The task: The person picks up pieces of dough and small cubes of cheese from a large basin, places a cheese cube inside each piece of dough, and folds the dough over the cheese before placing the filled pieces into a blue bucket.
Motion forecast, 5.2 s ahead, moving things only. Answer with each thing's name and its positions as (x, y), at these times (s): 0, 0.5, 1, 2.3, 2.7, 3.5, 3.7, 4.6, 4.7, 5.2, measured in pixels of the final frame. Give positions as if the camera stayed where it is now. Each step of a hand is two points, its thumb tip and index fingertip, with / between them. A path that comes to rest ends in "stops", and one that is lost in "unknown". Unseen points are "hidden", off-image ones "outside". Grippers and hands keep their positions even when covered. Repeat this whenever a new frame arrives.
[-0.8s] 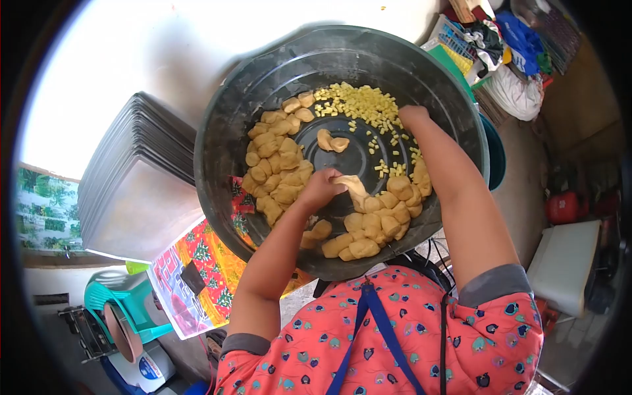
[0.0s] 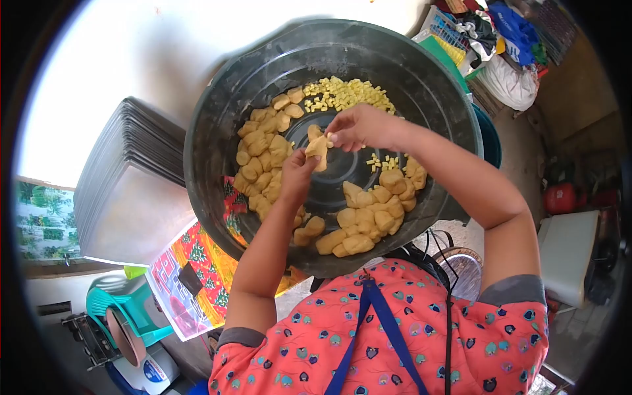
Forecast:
flattened piece of dough: (318, 151) (326, 155) (333, 154) (327, 159) (327, 158) (326, 161) (327, 164) (350, 112) (410, 58) hidden
left hand: (318, 154)/(320, 151) (326, 157)/(330, 153) (330, 161)/(336, 157) (318, 151)/(322, 152) (315, 149)/(323, 151) (314, 152)/(319, 152) (318, 153)/(320, 154) (318, 156)/(321, 151) (336, 177)/(336, 159) (341, 204)/(347, 188)
right hand: (332, 139)/(332, 139) (328, 160)/(327, 154) (335, 168)/(327, 143) (334, 161)/(336, 160) (327, 145)/(332, 153) (328, 156)/(332, 153) (328, 157)/(334, 153) (363, 113)/(359, 104) (421, 62)/(411, 50) (484, 93)/(490, 91)

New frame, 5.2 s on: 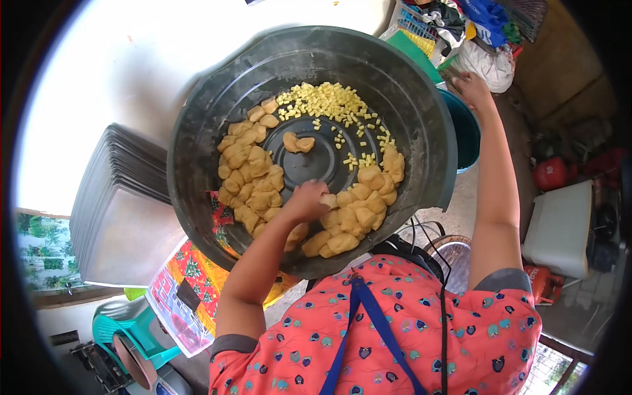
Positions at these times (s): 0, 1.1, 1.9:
rounded piece of dough: (329, 200) (296, 168) (292, 167)
left hand: (322, 205)/(326, 189) (295, 165)/(295, 162) (292, 161)/(293, 159)
right hand: (451, 78)/(459, 75) (311, 153)/(313, 150) (348, 98)/(351, 95)

